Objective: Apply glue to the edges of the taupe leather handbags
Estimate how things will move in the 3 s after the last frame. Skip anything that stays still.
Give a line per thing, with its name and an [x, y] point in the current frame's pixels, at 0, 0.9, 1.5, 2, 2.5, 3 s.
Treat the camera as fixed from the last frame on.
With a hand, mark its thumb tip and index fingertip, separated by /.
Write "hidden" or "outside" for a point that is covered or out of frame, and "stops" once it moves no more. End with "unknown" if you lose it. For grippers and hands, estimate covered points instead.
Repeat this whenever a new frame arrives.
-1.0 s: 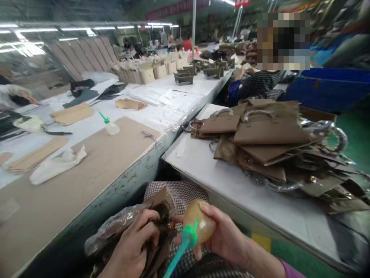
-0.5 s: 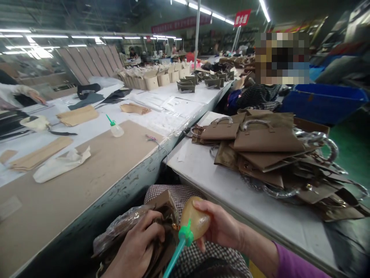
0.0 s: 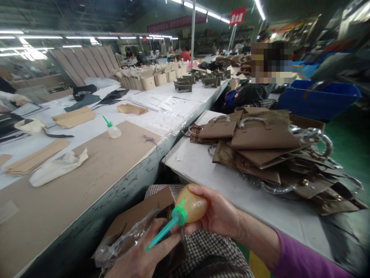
amber glue bottle with green nozzle: [190, 206] [199, 208] [199, 216] [194, 219] stops
taupe leather handbag with plastic-wrapped handle: [142, 229] [130, 239] [136, 238] [141, 244] [142, 242] [143, 240]
left hand: [152, 244]/[179, 233] [114, 255]/[104, 277] [128, 258]/outside [137, 265]/outside unknown
right hand: [191, 186]/[178, 210] [199, 198]/[196, 204] [196, 210]/[194, 206] [188, 214]/[189, 211] [189, 215]/[189, 211] [192, 217]/[192, 212]

